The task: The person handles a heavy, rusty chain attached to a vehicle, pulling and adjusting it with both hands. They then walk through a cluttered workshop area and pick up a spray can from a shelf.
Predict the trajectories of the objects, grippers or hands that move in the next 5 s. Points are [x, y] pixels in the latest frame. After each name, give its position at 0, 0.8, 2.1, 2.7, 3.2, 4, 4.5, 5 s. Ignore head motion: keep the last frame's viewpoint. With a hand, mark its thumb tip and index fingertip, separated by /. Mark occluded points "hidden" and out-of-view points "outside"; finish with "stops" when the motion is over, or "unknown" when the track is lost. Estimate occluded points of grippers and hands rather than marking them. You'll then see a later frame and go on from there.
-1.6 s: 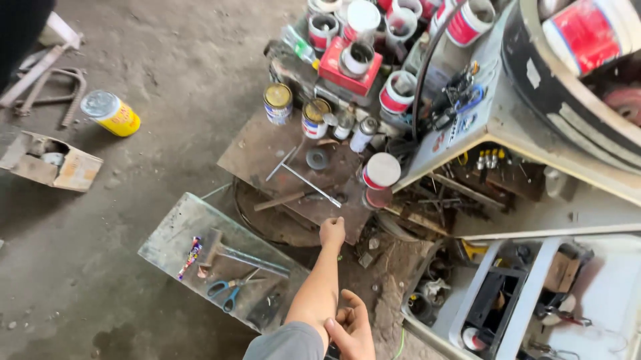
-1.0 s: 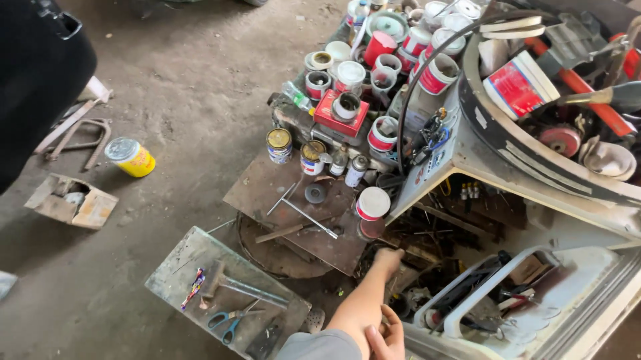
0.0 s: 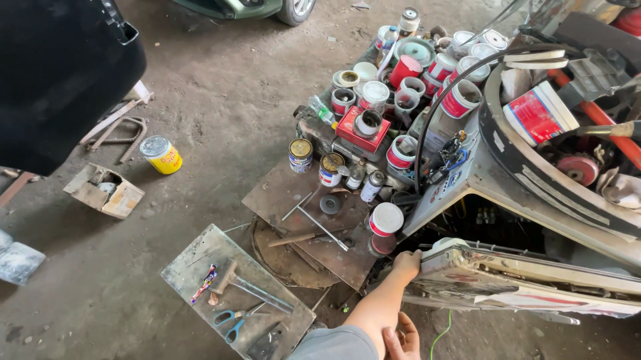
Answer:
sticker-covered white refrigerator door: [531, 286] [511, 279] [623, 336] hidden hidden hidden hidden hidden
left hand: [420, 250]/[415, 258] [403, 246]/[400, 254] outside outside outside outside outside outside
right hand: [387, 331]/[401, 316] [374, 337]/[386, 318] outside outside outside outside outside outside

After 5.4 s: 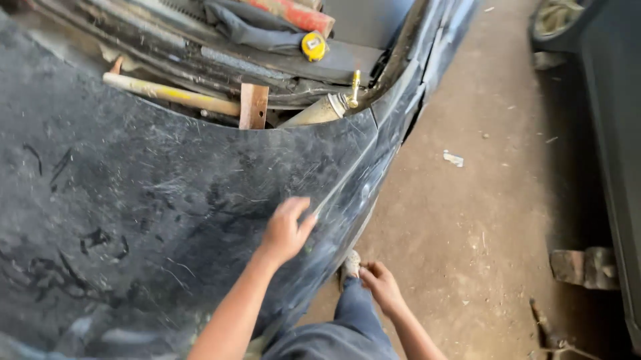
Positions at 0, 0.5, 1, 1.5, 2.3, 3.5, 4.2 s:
silver gas can with brass torch nozzle: [320, 111] [328, 106] [262, 84] [244, 303] outside outside hidden
left hand: [314, 215]/[308, 201] [332, 121]/[320, 92] [262, 85]/[250, 68] [255, 309]/[222, 298] outside unknown
right hand: [364, 270]/[361, 266] [383, 190]/[380, 188] [357, 145]/[359, 139] [356, 137]/[357, 132] outside outside outside

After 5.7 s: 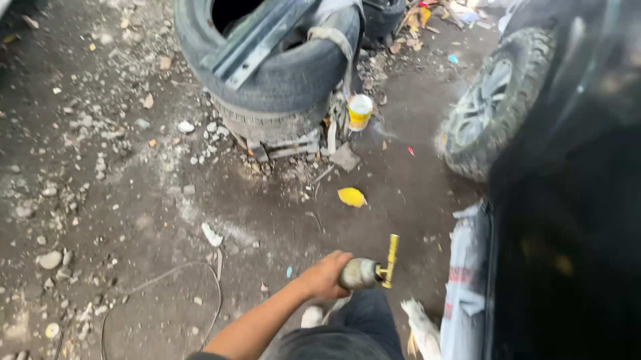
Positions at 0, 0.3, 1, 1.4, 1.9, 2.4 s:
silver gas can with brass torch nozzle: [358, 274] [406, 163] [443, 26] outside outside outside
left hand: [346, 289]/[353, 256] [398, 181]/[405, 156] [434, 35]/[441, 17] outside outside outside

